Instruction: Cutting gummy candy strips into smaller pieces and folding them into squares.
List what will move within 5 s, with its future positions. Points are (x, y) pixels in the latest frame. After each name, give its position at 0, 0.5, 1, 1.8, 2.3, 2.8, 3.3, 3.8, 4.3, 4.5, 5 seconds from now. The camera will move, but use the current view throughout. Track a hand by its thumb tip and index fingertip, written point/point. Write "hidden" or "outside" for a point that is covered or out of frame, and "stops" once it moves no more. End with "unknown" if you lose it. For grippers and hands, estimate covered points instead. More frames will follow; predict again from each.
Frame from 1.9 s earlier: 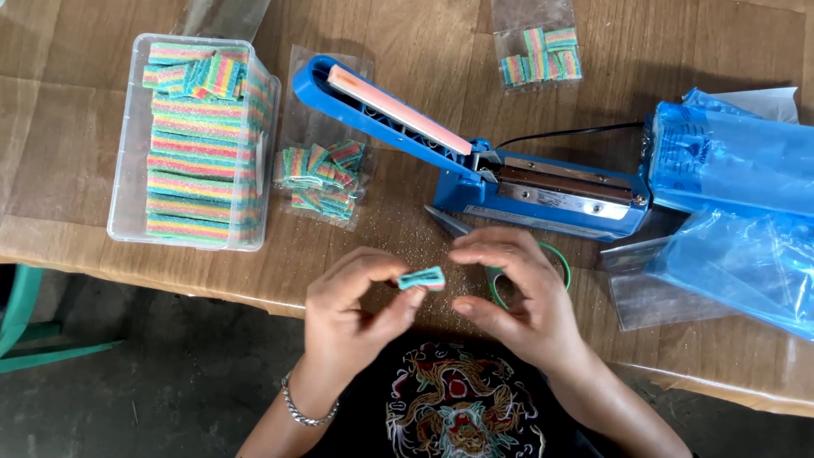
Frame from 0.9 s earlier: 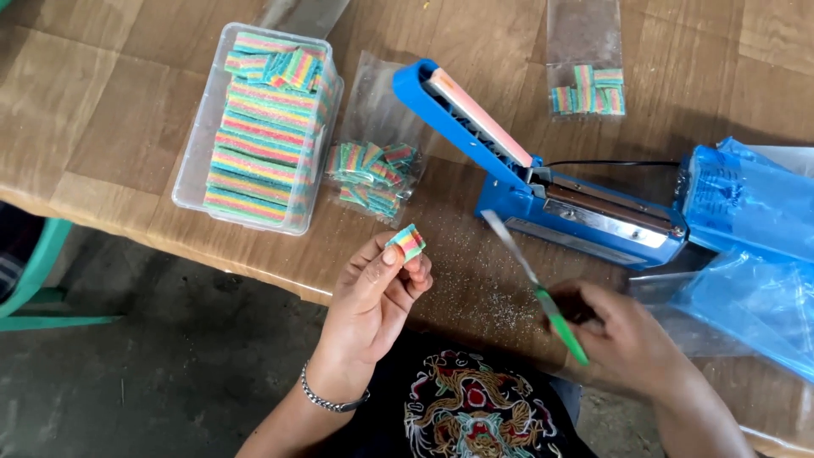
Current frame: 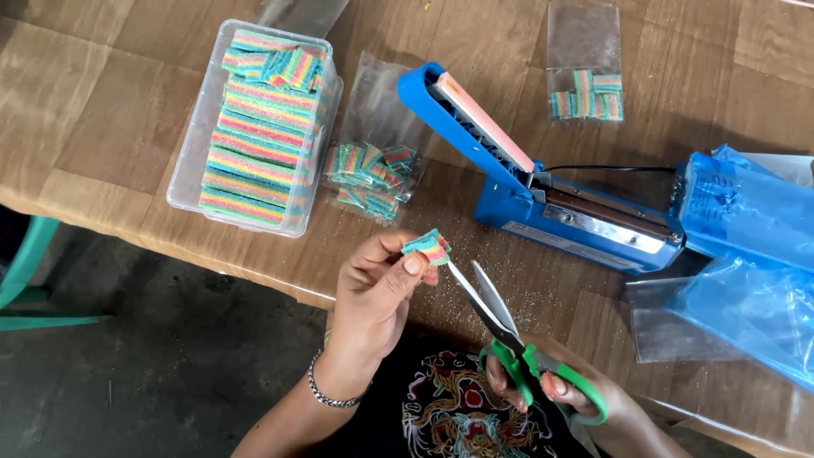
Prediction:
green-handled scissors: (516, 346) (519, 350) (512, 338) (518, 337) (543, 271) (562, 251) (544, 275) (569, 373) (571, 376) (568, 373) (558, 362)
rainbow gummy strip with blue edges: (427, 248) (435, 259) (439, 266) (443, 271) (482, 306) (486, 281) (466, 282) (463, 304) (461, 314) stops
left hand: (416, 265)/(426, 249) (424, 274)/(432, 259) (432, 279)/(436, 271) (435, 283)/(441, 272) (464, 305)/(465, 303) (491, 306)/(478, 264) (465, 296)/(460, 277) (457, 309)/(460, 296) (451, 322)/(453, 304) (455, 328)/(459, 311) (452, 327)/(453, 309)
right hand: (549, 384)/(499, 389) (550, 384)/(505, 392) (545, 370)/(509, 383) (543, 375)/(518, 385) (493, 318)/(501, 291) (500, 292)/(506, 279) (518, 329)/(499, 312) (612, 401)/(555, 413) (611, 400)/(561, 416) (606, 398)/(563, 410) (586, 387)/(568, 402)

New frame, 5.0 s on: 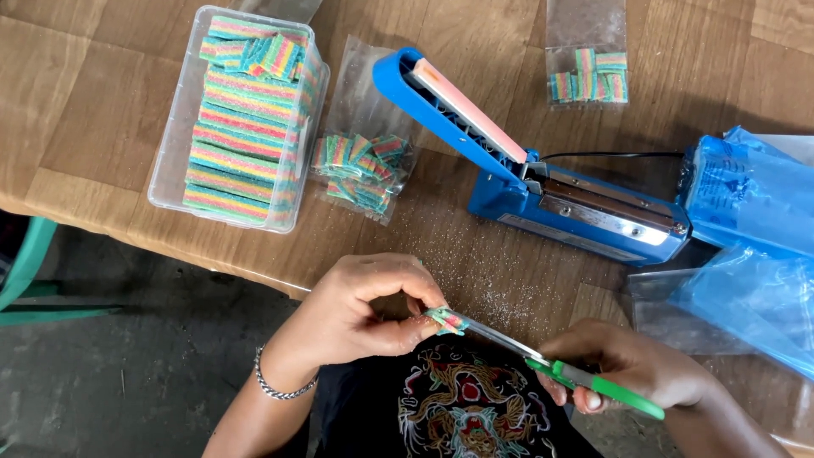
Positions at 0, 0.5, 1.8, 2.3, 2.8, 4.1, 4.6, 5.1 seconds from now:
green-handled scissors: (549, 365) (547, 357) (614, 298) (610, 301) (613, 301) (571, 280) stops
rainbow gummy strip with blue edges: (446, 321) (453, 311) (185, 92) (230, 43) (217, 41) (217, 41) hidden hidden
rainbow gummy strip with green edge: hidden hidden hidden hidden hidden (240, 159) (379, 228) (483, 272)
left hand: (438, 330)/(438, 311) (443, 318)/(444, 303) (174, 102)/(163, 92) (233, 41)/(227, 46) (196, 46)/(197, 59) (200, 174)/(197, 156) (374, 236)/(370, 229) (442, 317)/(476, 300)
right hand: (578, 393)/(562, 404) (573, 386)/(560, 397) (605, 330)/(574, 318) (600, 327)/(571, 316) (596, 329)/(575, 316) (590, 322)/(607, 287) (454, 333)/(440, 320) (497, 277)/(478, 290)

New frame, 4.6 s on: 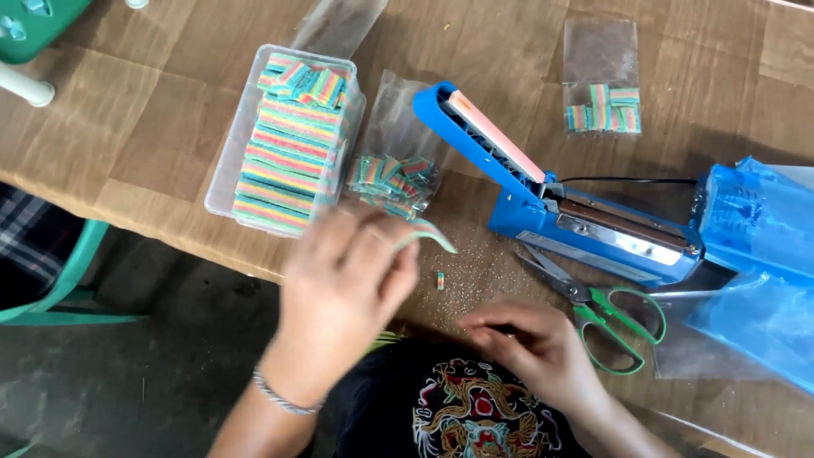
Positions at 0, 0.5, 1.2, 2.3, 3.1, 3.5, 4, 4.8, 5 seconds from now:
rainbow gummy strip with green edge: (413, 230) (503, 281) (502, 284) (497, 284) (483, 276) (489, 306) (489, 295) (494, 307) (494, 311)
left hand: (408, 238)/(406, 230) (464, 320)/(496, 303) (490, 312)/(475, 298) (478, 293)/(459, 297) (480, 300)/(466, 293) (484, 309)/(473, 300) (486, 305)/(472, 295) (481, 314)/(478, 292) (484, 317)/(478, 299)
right hand: (475, 336)/(462, 324) (515, 287)/(497, 299) (508, 294)/(484, 289) (485, 309)/(479, 292) (485, 310)/(512, 244) (487, 334)/(481, 292) (486, 323)/(491, 288) (493, 320)/(503, 291) (495, 325)/(503, 292)

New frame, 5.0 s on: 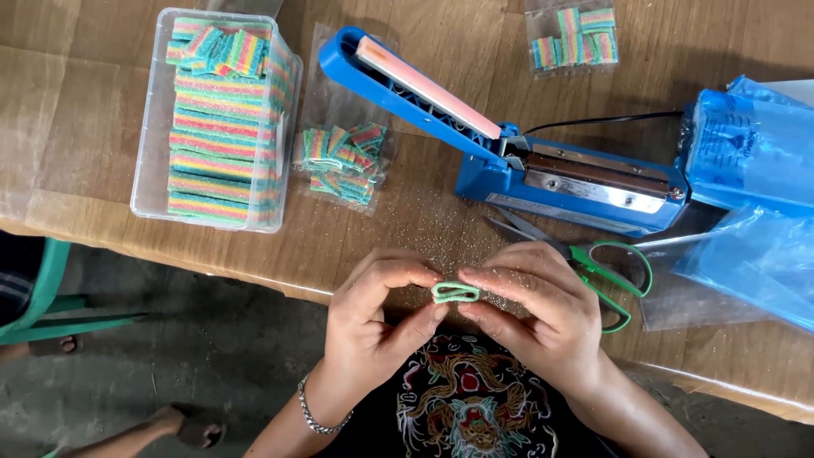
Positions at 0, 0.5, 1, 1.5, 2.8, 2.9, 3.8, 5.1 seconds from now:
green-handled scissors: (568, 254) (568, 254) (568, 254) (568, 254) (568, 254) (568, 254) (581, 264) (478, 339)
rainbow gummy strip with green edge: (455, 293) (451, 298) (454, 299) (457, 301) (429, 292) (413, 281) (370, 246) (390, 242)
left hand: (444, 302)/(435, 283) (446, 312)/(429, 296) (443, 306)/(429, 291) (447, 312)/(444, 285) (420, 299)/(418, 287) (401, 285)/(414, 277) (345, 257)/(364, 247) (366, 254)/(385, 241)
right hand: (459, 307)/(464, 271) (460, 322)/(464, 283) (466, 315)/(461, 278) (466, 317)/(469, 288) (537, 301)/(545, 267) (561, 294)/(568, 263) (601, 312)/(627, 277) (513, 365)/(476, 383)

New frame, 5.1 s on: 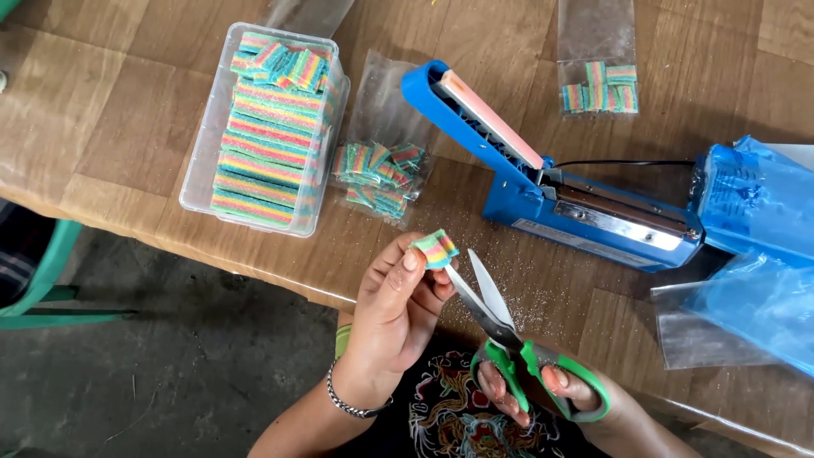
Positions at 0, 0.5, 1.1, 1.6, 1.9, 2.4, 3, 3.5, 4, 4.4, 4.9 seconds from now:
green-handled scissors: (516, 346) (508, 341) (518, 340) (523, 338) (529, 340) (522, 339) (554, 274) (573, 253) (566, 327) (596, 378) (600, 386)
rainbow gummy strip with green edge: (435, 249) (432, 260) (452, 277) (458, 276) (460, 273) (456, 274) (493, 309) (492, 289) (466, 301) (481, 319) (474, 321)
left hand: (414, 259)/(429, 248) (415, 270)/(428, 256) (438, 282)/(446, 269) (445, 280)/(452, 269) (447, 279)/(456, 266) (443, 278)/(454, 266) (481, 309)/(479, 303) (491, 307)/(488, 267) (463, 312)/(463, 297) (474, 327)/(479, 313) (464, 330)/(469, 313)
right hand: (546, 374)/(501, 394) (534, 370)/(497, 387) (542, 370)/(507, 383) (545, 366)/(516, 381) (548, 368)/(512, 381) (536, 372)/(516, 383) (499, 321)/(502, 288) (507, 296)/(512, 275) (580, 363)/(537, 371) (627, 407)/(583, 414) (636, 420)/(590, 422)

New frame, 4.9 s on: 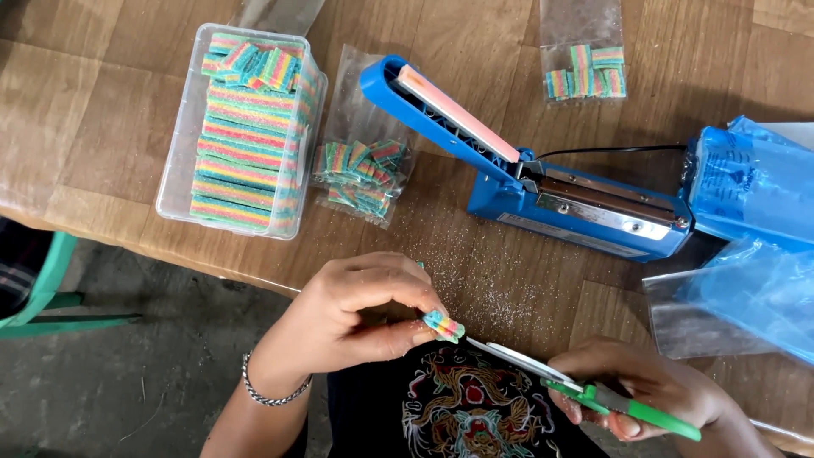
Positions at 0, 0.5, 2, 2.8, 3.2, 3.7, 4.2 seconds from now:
green-handled scissors: (575, 387) (562, 380) (572, 298) (609, 283) (612, 282) (612, 283) (589, 281)
rainbow gummy strip with green edge: (444, 326) (452, 337) (346, 213) (234, 57) (223, 59) hidden hidden
left hand: (435, 335)/(440, 317) (443, 338)/(447, 330) (339, 228)/(327, 214) (247, 65)/(228, 56) (209, 115)/(199, 114) (225, 181)/(192, 179) (190, 174)/(184, 173)
right hand: (611, 422)/(574, 420) (601, 408)/(566, 413) (563, 342)/(571, 320) (588, 311)/(596, 304) (593, 313)/(593, 303) (588, 311)/(594, 298) (580, 315)/(607, 299)

